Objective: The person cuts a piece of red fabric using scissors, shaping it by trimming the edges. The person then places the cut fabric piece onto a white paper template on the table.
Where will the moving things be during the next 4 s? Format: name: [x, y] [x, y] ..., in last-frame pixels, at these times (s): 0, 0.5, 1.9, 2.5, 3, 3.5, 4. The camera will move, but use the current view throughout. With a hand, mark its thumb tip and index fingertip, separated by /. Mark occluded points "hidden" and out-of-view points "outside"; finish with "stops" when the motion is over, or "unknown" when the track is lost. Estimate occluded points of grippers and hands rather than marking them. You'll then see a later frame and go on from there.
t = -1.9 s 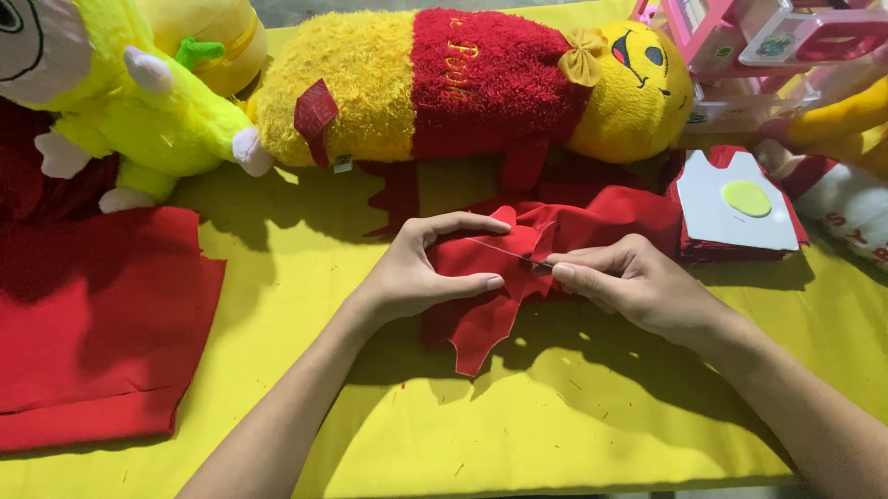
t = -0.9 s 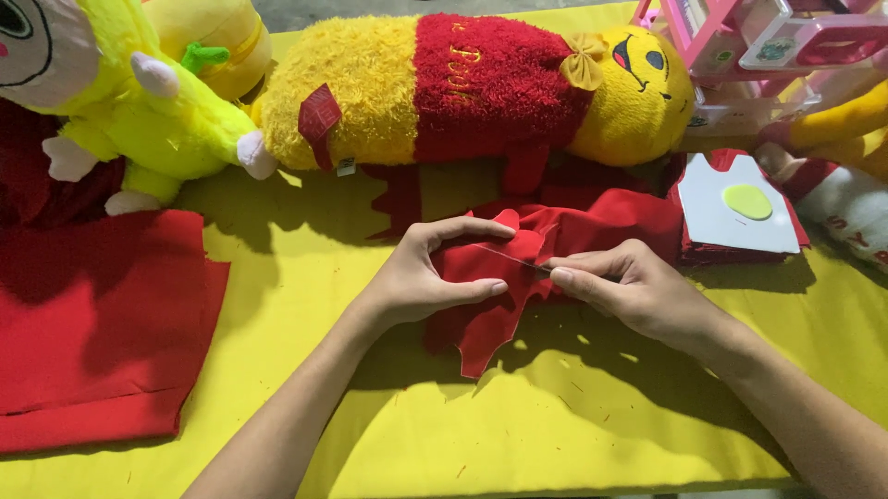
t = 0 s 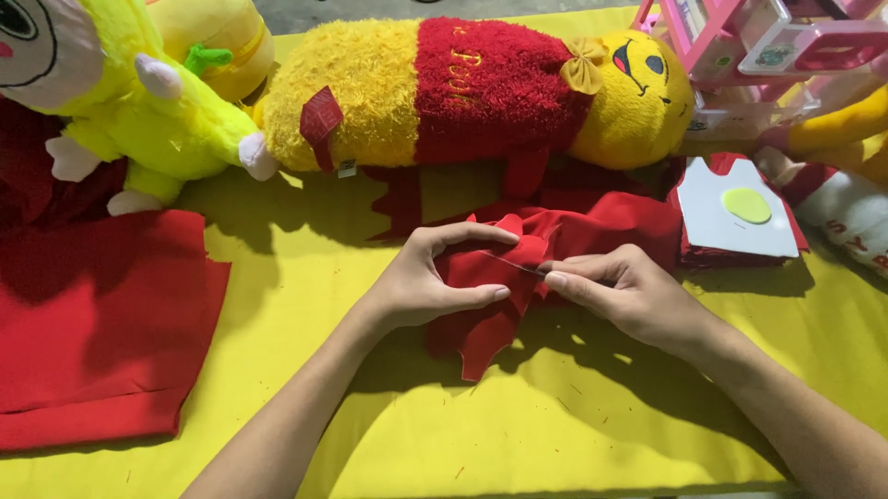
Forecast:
left hand: [508, 294]/[515, 236] [510, 299]/[519, 239] [512, 294]/[521, 235] [517, 302]/[526, 242] [519, 304]/[528, 244] [518, 286]/[524, 215] [513, 280]/[523, 231]
right hand: [557, 281]/[526, 268] [559, 283]/[529, 272] [556, 281]/[531, 288] [557, 287]/[543, 308] [555, 283]/[551, 314] [552, 275]/[583, 319] [555, 277]/[599, 319]

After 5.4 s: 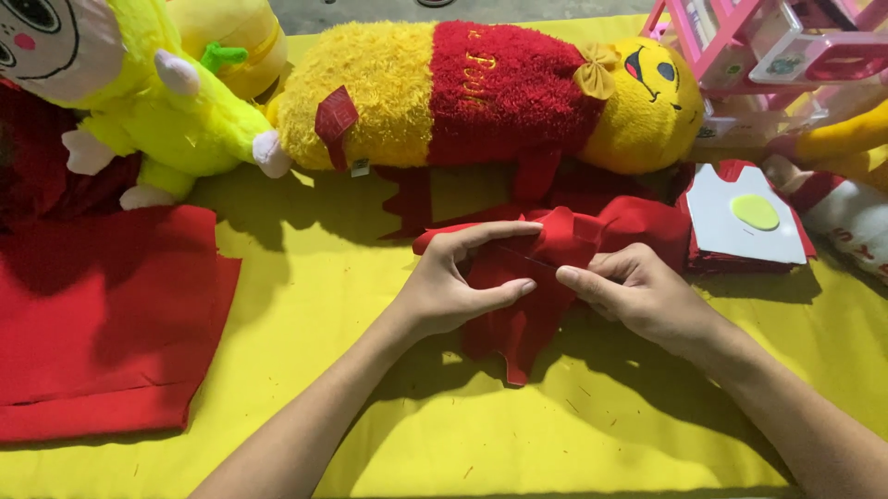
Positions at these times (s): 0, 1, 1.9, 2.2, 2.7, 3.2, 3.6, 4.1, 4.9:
vest-shaped red fabric piece: [519, 297] [524, 298] [527, 303] [525, 304] [525, 309] [525, 314] [526, 318] [524, 322] [511, 303]
long red fabric strip: [617, 227] [622, 226] [621, 227] [614, 226] [612, 226] [610, 226] [609, 226] [607, 226] [595, 225]
left hand: [533, 285]/[537, 221] [536, 288]/[542, 225] [538, 291]/[544, 224] [537, 294]/[545, 227] [539, 295]/[547, 229] [540, 299]/[551, 229] [540, 304]/[552, 233] [544, 305]/[557, 231] [524, 258]/[503, 183]
right hand: [569, 279]/[609, 323] [571, 278]/[611, 318] [567, 280]/[610, 322] [560, 278]/[610, 318] [559, 280]/[600, 320] [560, 282]/[568, 312] [552, 283]/[583, 321] [549, 281]/[593, 319] [548, 281]/[544, 249]

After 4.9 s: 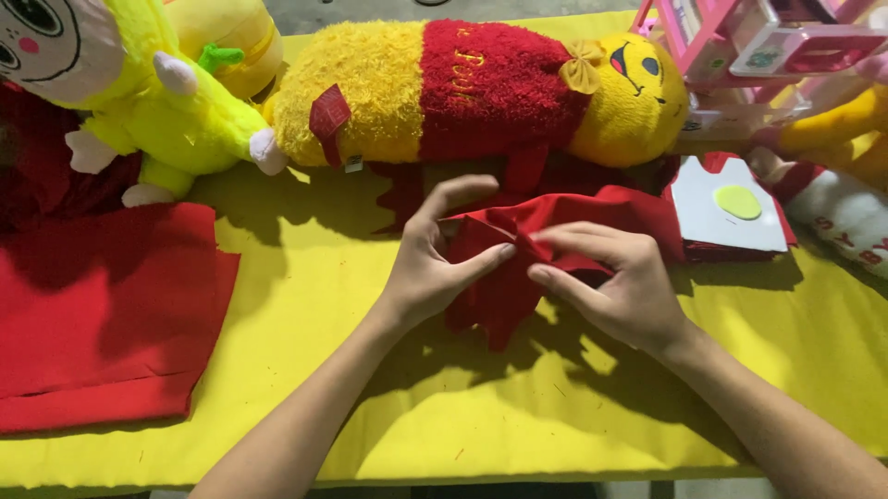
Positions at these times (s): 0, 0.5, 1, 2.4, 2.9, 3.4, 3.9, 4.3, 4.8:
vest-shaped red fabric piece: [497, 291] [541, 318] [802, 279] [799, 284] [799, 284] [758, 302] [774, 185] [742, 191] [742, 197]
long red fabric strip: [576, 215] [608, 229] stops
white vest-shaped paper template: [726, 209] [726, 209] [726, 209] [732, 188] [584, 238] [521, 292] [513, 287] stops
yellow-green tailor's chalk: [738, 201] [738, 201] [738, 201] [737, 200] [583, 256] [516, 291] stops
left hand: [510, 248]/[490, 176] [557, 273]/[557, 240] [786, 284]/[822, 194] [721, 201]/[752, 193] [578, 267]/[601, 272] [551, 332]/[536, 310] [766, 209]/[699, 150] [724, 256]/[723, 217] [715, 249]/[709, 229]
right hand: [534, 270]/[529, 239] [595, 267]/[576, 231] [838, 283]/[836, 274] [798, 218]/[782, 203] [791, 290]/[844, 229] [784, 283]/[790, 273] [798, 185]/[799, 171] [786, 186]/[789, 178] [781, 190]/[777, 182]

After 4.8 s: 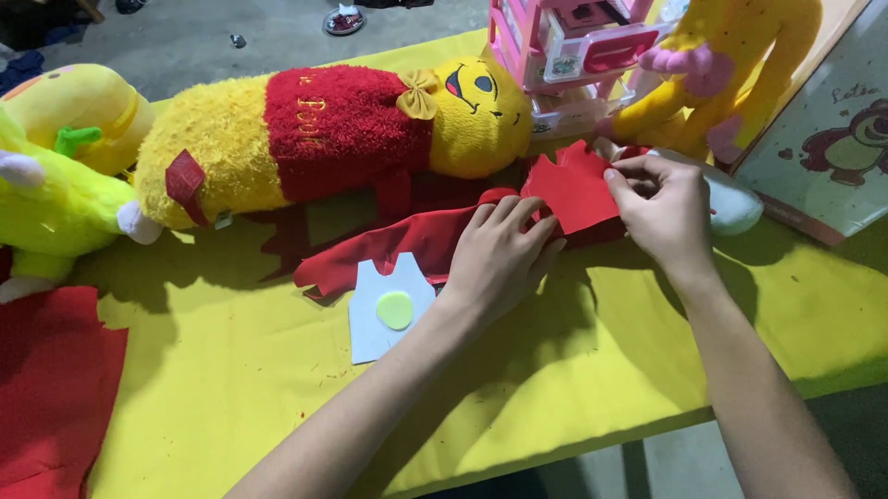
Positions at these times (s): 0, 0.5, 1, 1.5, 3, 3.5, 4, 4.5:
long red fabric strip: [419, 244] [419, 244] [419, 244] [374, 239] [353, 238] [333, 226] stops
white vest-shaped paper template: [390, 309] [390, 309] [390, 309] [372, 310] [417, 270] [424, 251] [412, 248] [396, 262]
yellow-green tailor's chalk: [394, 309] [394, 309] [394, 309] [391, 286] [445, 231] [457, 222] [446, 225] [434, 267]
small jagged red fabric scrap: [284, 241] [284, 241] hidden hidden [301, 276] [355, 278] [321, 261] [362, 261]
left hand: [559, 239]/[551, 222] [553, 242]/[553, 211] [335, 255]/[325, 241] [308, 239]/[311, 230] [228, 220]/[305, 241] [338, 300]/[343, 278] [257, 230]/[301, 226] [339, 272]/[328, 236]
right hand: [614, 174]/[611, 167] [607, 184]/[627, 157] [411, 315]/[416, 249] [383, 306]/[384, 280] [432, 252]/[417, 249] [444, 238]/[444, 232] [424, 238]/[433, 212] [393, 270]/[397, 225]

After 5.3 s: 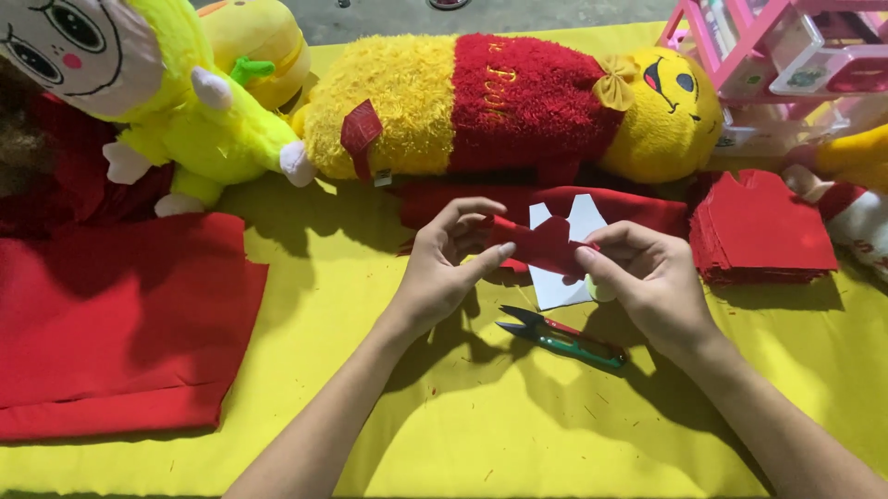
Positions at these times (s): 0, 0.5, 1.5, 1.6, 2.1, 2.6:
left hand: [514, 251]/[504, 208] [504, 237]/[481, 178] [507, 249]/[516, 225] [510, 251]/[519, 226] [515, 254]/[515, 227] [504, 251]/[510, 220]
right hand: [582, 254]/[580, 248] [571, 257]/[574, 226] [582, 247]/[577, 238] [582, 247]/[576, 237] [579, 250]/[577, 241] [578, 243]/[572, 234]

